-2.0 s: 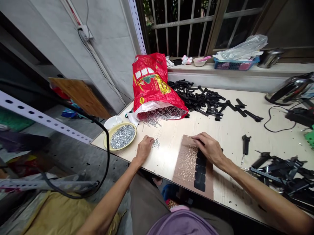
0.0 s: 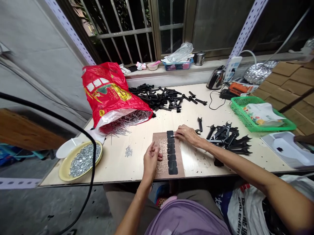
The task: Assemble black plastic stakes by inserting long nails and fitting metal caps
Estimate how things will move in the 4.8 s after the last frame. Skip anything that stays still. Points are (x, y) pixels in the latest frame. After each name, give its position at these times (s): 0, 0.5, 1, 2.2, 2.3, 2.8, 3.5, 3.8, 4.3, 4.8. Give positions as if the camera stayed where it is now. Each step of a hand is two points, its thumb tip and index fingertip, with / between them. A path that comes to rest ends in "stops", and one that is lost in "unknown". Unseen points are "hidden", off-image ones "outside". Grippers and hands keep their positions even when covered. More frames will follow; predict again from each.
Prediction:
black plastic stake with nail: (189, 134) (189, 136) (189, 138) (206, 142) stops
bunch of black plastic stakes: hidden hidden hidden hidden hidden (174, 111) (174, 117) (170, 116) (164, 118) (168, 120)
left hand: (159, 147)/(154, 141) (159, 147)/(153, 141) (159, 147)/(153, 141) (167, 123)/(163, 121) (168, 118)/(164, 117) (168, 116)/(168, 116) (180, 117)/(178, 114) (174, 115)/(176, 116) (167, 113)/(167, 115) (172, 116)/(172, 115)

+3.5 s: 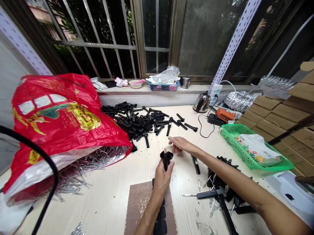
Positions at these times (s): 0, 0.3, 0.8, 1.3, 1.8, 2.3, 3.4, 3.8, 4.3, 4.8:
bunch of black plastic stakes: (166, 159) (159, 158) (151, 160) (157, 164) (157, 160) (156, 161) outside outside outside outside
long metal nail: hidden hidden hidden hidden hidden hidden (92, 193) (97, 194) outside hidden
left hand: (175, 161)/(171, 153) (166, 157)/(168, 155) (155, 155)/(156, 152) (163, 156)/(162, 154) (166, 156)/(162, 152) (168, 162)/(165, 154) outside outside outside outside
right hand: (169, 138)/(171, 144) (165, 128)/(169, 125) (164, 134)/(164, 133) (165, 171)/(157, 160) (183, 127)/(183, 127) (168, 164)/(163, 157) (101, 192)/(104, 191) (108, 195)/(108, 191) outside outside/(86, 224)

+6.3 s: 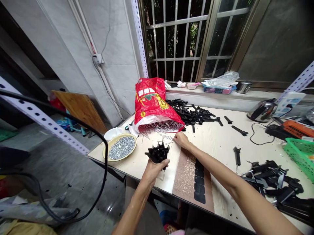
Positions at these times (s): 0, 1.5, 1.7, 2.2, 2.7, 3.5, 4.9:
bunch of black plastic stakes: (158, 154) (150, 155) (150, 156) (155, 154) (146, 151) (155, 152) (165, 129)
long metal nail: hidden (160, 141) (162, 135) (156, 142) hidden hidden hidden
left hand: (171, 160)/(167, 160) (163, 159)/(159, 159) (163, 160)/(159, 161) (167, 160)/(164, 159) (157, 156)/(154, 157) (165, 159)/(162, 159) (168, 135)/(169, 134)
right hand: (175, 138)/(176, 141) (165, 142)/(166, 147) (167, 136)/(164, 135) (157, 140)/(156, 132) (162, 138)/(163, 141) (154, 137)/(153, 126) (171, 139)/(169, 127)

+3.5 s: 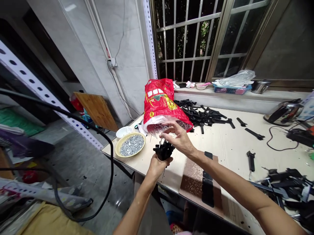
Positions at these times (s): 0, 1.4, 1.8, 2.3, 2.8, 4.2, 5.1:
bunch of black plastic stakes: (163, 151) (173, 129) (176, 132) (173, 135) (178, 142) (207, 139) (207, 139)
black plastic stake with nail: hidden hidden hidden hidden hidden (239, 173) (204, 164)
left hand: (173, 158)/(170, 158) (177, 135)/(178, 133) (178, 133)/(176, 131) (170, 131)/(169, 138) (183, 137)/(184, 139) (239, 164)/(254, 156) (164, 155)/(164, 156)
right hand: (163, 135)/(162, 125) (180, 138)/(178, 126) (177, 138)/(178, 131) (183, 136)/(184, 134) (183, 133)/(176, 135) (219, 145)/(215, 142) (190, 160)/(187, 157)

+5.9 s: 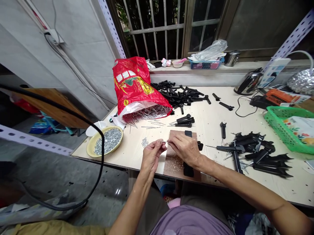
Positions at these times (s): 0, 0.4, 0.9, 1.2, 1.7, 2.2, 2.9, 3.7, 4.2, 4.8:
black plastic stake with nail: (188, 144) (192, 146) (212, 134) (213, 137) (213, 142) (214, 147) hidden hidden (228, 147) (228, 147)
black plastic stake with nail: hidden hidden hidden hidden hidden hidden (184, 123) (178, 125) (183, 132) (191, 132)
small metal cap: (163, 142) (172, 140) hidden hidden hidden hidden hidden hidden hidden hidden
small metal cap: hidden hidden hidden hidden hidden hidden hidden (148, 132) (160, 130) (168, 130)
left hand: (163, 141)/(163, 142) (172, 139)/(171, 139) (179, 140)/(174, 135) (178, 141)/(172, 135) (178, 141)/(172, 136) (177, 142)/(172, 136) (147, 140)/(149, 139) (149, 131)/(149, 133) (161, 129)/(160, 131) (167, 130)/(167, 129)
right hand: (170, 143)/(170, 143) (177, 142)/(176, 143) (196, 135)/(195, 137) (199, 145)/(198, 150) unknown

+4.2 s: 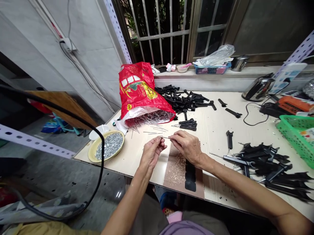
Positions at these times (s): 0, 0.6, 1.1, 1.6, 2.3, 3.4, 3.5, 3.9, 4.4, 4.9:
black plastic stake with nail: (185, 142) (193, 142) (196, 145) (210, 147) (213, 158) (234, 160) stops
black plastic stake with nail: hidden hidden hidden hidden hidden hidden hidden (188, 128) (189, 133) (176, 151)
small metal cap: (162, 138) (170, 139) (174, 141) hidden hidden hidden hidden hidden hidden hidden
small metal cap: hidden hidden hidden hidden hidden hidden hidden hidden (143, 149) (149, 147)
left hand: (163, 138)/(162, 139) (169, 138)/(169, 137) (174, 141)/(173, 140) (181, 146)/(180, 139) (179, 147)/(175, 141) (178, 147)/(175, 141) (174, 148)/(172, 142) (141, 150)/(143, 148) (143, 151)/(145, 151) (149, 146)/(148, 148)
right hand: (173, 140)/(170, 138) (181, 141)/(179, 141) (182, 143)/(181, 143) (196, 143)/(194, 143) (201, 160)/(201, 164) (215, 140)/(215, 141) (192, 128)/(192, 130) (179, 127)/(180, 127) (178, 133)/(174, 130) (160, 149)/(158, 148)

